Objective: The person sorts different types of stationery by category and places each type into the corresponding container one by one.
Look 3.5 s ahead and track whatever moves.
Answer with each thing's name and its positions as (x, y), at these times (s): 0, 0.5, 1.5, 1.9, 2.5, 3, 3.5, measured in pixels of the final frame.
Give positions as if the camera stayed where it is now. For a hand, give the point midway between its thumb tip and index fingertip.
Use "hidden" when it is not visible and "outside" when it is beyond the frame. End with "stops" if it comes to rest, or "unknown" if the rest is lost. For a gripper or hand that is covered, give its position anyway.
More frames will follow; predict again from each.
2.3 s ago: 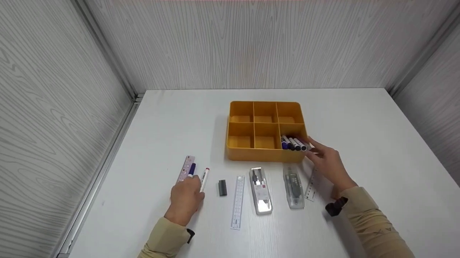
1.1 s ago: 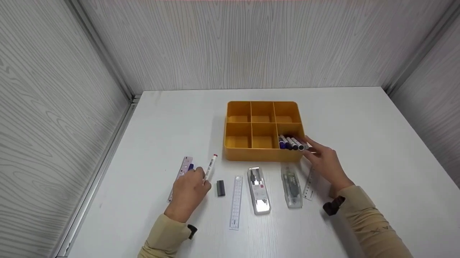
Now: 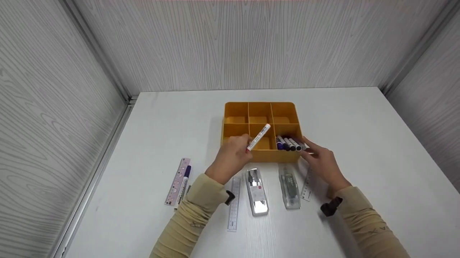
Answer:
white marker with red cap: (257, 139) (274, 135) hidden hidden (282, 142) stops
left hand: (247, 144) (266, 138) (284, 138) (284, 142) (277, 135) (247, 136) (211, 148)

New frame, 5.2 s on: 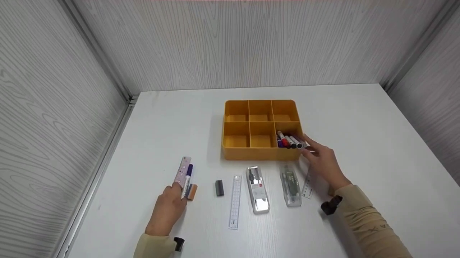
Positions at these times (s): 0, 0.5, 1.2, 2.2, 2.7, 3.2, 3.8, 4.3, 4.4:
white marker with blue cap: (185, 185) (185, 183) (204, 166) (263, 139) (281, 131) hidden hidden hidden hidden
left hand: (179, 190) (179, 188) (198, 172) (249, 142) (270, 132) (286, 131) (297, 136) stops

